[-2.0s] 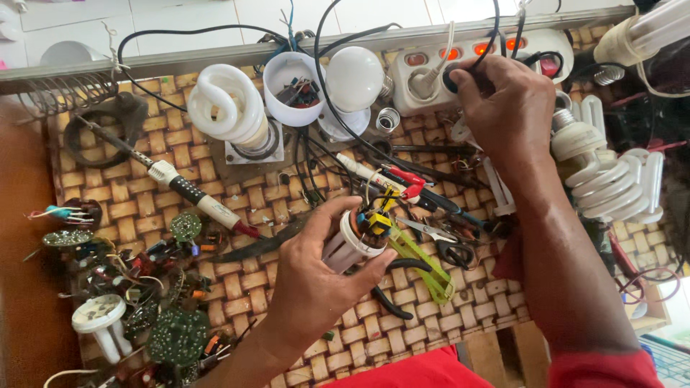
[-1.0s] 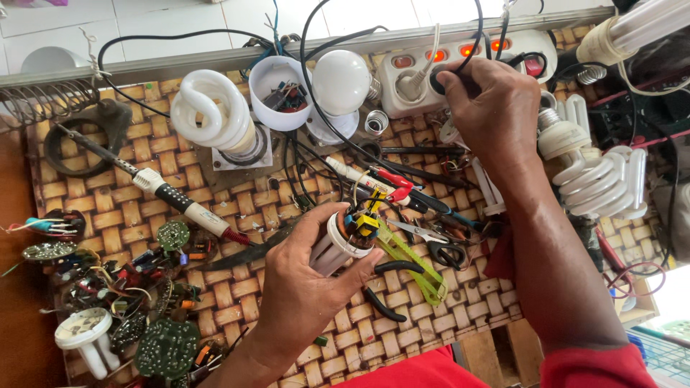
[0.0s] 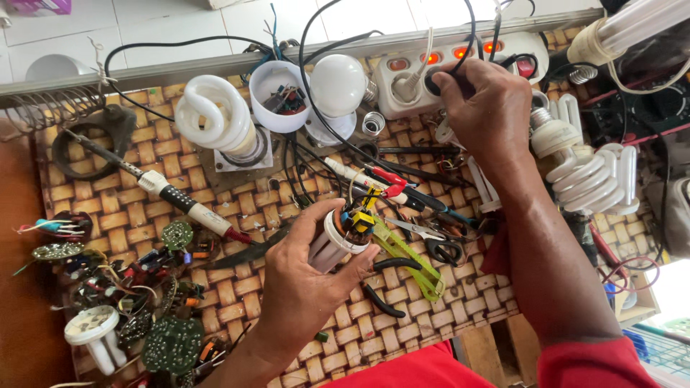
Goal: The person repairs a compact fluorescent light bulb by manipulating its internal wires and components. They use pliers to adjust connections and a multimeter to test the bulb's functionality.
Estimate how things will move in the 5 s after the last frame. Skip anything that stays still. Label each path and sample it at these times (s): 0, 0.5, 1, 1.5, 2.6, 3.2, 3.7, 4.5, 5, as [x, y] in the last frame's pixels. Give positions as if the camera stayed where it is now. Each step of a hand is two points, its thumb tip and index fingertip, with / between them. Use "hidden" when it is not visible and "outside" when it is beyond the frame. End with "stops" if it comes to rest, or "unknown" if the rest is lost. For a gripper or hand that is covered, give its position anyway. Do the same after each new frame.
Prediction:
opened compact fluorescent bulb with exposed circuit: [344, 233] [340, 231] [341, 242] [347, 275] [344, 296] [350, 292] [348, 293] [338, 290] [347, 298]
black power plug with cord: [438, 81] [438, 80] [485, 124] [442, 179] stops
pair of red alligator clip test leads: [391, 183] [388, 178] [392, 186] [386, 206] [373, 238] [380, 240] [380, 242] [354, 227] [369, 260]
left hand: [373, 251]/[343, 207] [370, 248]/[339, 204] [374, 259]/[343, 213] [378, 294]/[344, 237] [359, 318]/[332, 269] [367, 316]/[333, 274] [372, 319]/[331, 279] [360, 300]/[319, 277] [378, 314]/[321, 299]
right hand: [439, 74]/[443, 75] [439, 74]/[441, 70] [494, 88]/[483, 86] [449, 231]/[450, 233] [386, 310]/[381, 301] [385, 301]/[392, 296] [382, 303]/[381, 290] [381, 306]/[378, 291] [380, 299]/[389, 291]

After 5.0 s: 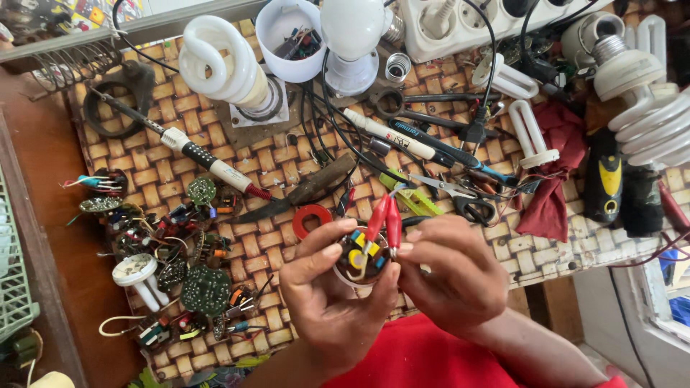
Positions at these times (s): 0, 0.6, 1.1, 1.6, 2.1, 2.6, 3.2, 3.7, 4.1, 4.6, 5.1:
opened compact fluorescent bulb with exposed circuit: [361, 259] [361, 279] [359, 259] [360, 268] [346, 255] [347, 251] [356, 259] [352, 256] [342, 265] [323, 254] [303, 251]
pair of red alligator clip test leads: [385, 221] [392, 267] [369, 210] [405, 210] [399, 200] [368, 202] [374, 210] [377, 209] [364, 196] [350, 188] [339, 197]
black-handled needle-nose pliers: [412, 222] [412, 222] [412, 222] [412, 222] [412, 222] [412, 222] [412, 222] [412, 222] [385, 235] [429, 239] [429, 252]
left hand: [393, 275]/[333, 259] [393, 300]/[334, 278] [378, 280]/[331, 250] [375, 286]/[356, 241] [378, 262]/[336, 234] [364, 272]/[324, 241] [358, 282]/[347, 233] [350, 275]/[345, 229] [318, 257]/[344, 225] [349, 278]/[333, 223] [325, 263]/[296, 213]
right hand: [396, 261]/[406, 253] [395, 265]/[389, 265] [394, 256]/[402, 261] [402, 268]/[398, 266] [389, 266]/[392, 247] [378, 266]/[387, 265] [404, 269]/[399, 257] [399, 249]/[399, 238] [393, 236]/[391, 227] [427, 248]/[436, 247] [417, 268]/[422, 253]

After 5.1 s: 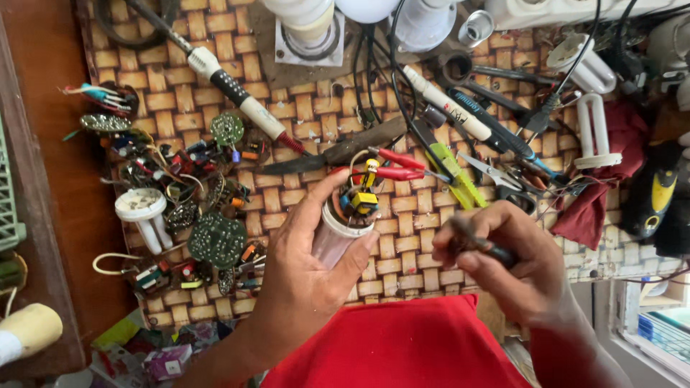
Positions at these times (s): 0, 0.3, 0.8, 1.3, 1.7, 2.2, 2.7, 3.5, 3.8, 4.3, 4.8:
opened compact fluorescent bulb with exposed circuit: [347, 220] [354, 230] [360, 231] [358, 228] [348, 213] [368, 222] [381, 215] [431, 208] [438, 209] [417, 211] [370, 213]
pair of red alligator clip test leads: [400, 166] [426, 194] [436, 203] [435, 203] [417, 190] [422, 207] [453, 192] [488, 201] [495, 206] [656, 113] [588, 51]
black-handled needle-nose pliers: [477, 242] [437, 248] [433, 250] [438, 250] [424, 225] [433, 232] [433, 232] [433, 232] [433, 232] [433, 232] [427, 233]
left hand: [372, 237]/[345, 176] [386, 242]/[358, 195] [376, 248]/[356, 198] [378, 239]/[356, 192] [372, 220]/[345, 176] [391, 230]/[365, 187] [400, 222]/[379, 179] [459, 216]/[440, 169] [462, 223]/[446, 170] [460, 240]/[434, 176] [403, 233]/[381, 177]
right hand: [466, 258]/[475, 243] [430, 266]/[459, 261] [428, 272]/[446, 260] [431, 265]/[462, 264] [416, 250]/[438, 235] [438, 220]/[426, 207] [475, 193]/[480, 188] [513, 207]/[515, 195] [515, 215]/[512, 204] [675, 112]/outside [426, 251]/[438, 240]

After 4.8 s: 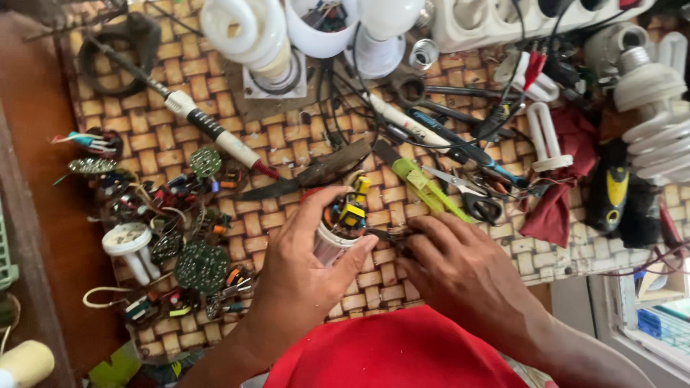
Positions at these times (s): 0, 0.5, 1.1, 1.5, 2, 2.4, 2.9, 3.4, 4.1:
black-handled needle-nose pliers: [402, 241] [442, 249] [404, 248] [403, 250] [407, 252] [401, 254] [401, 253] [406, 256] [406, 247]
left hand: [371, 243]/[348, 192] [370, 234]/[334, 195] [358, 229]/[324, 191] [356, 228]/[326, 191] [359, 226]/[328, 194] [351, 225]/[323, 191] [355, 223]/[325, 192] [363, 236]/[334, 199] [363, 242]/[341, 202]
right hand: [400, 258]/[411, 247] [428, 256]/[455, 257] [394, 259]/[411, 263] [392, 260]/[413, 272] [397, 261]/[415, 269] [391, 262]/[405, 274] [390, 259]/[414, 277] [395, 263]/[422, 274] [397, 254]/[424, 265]

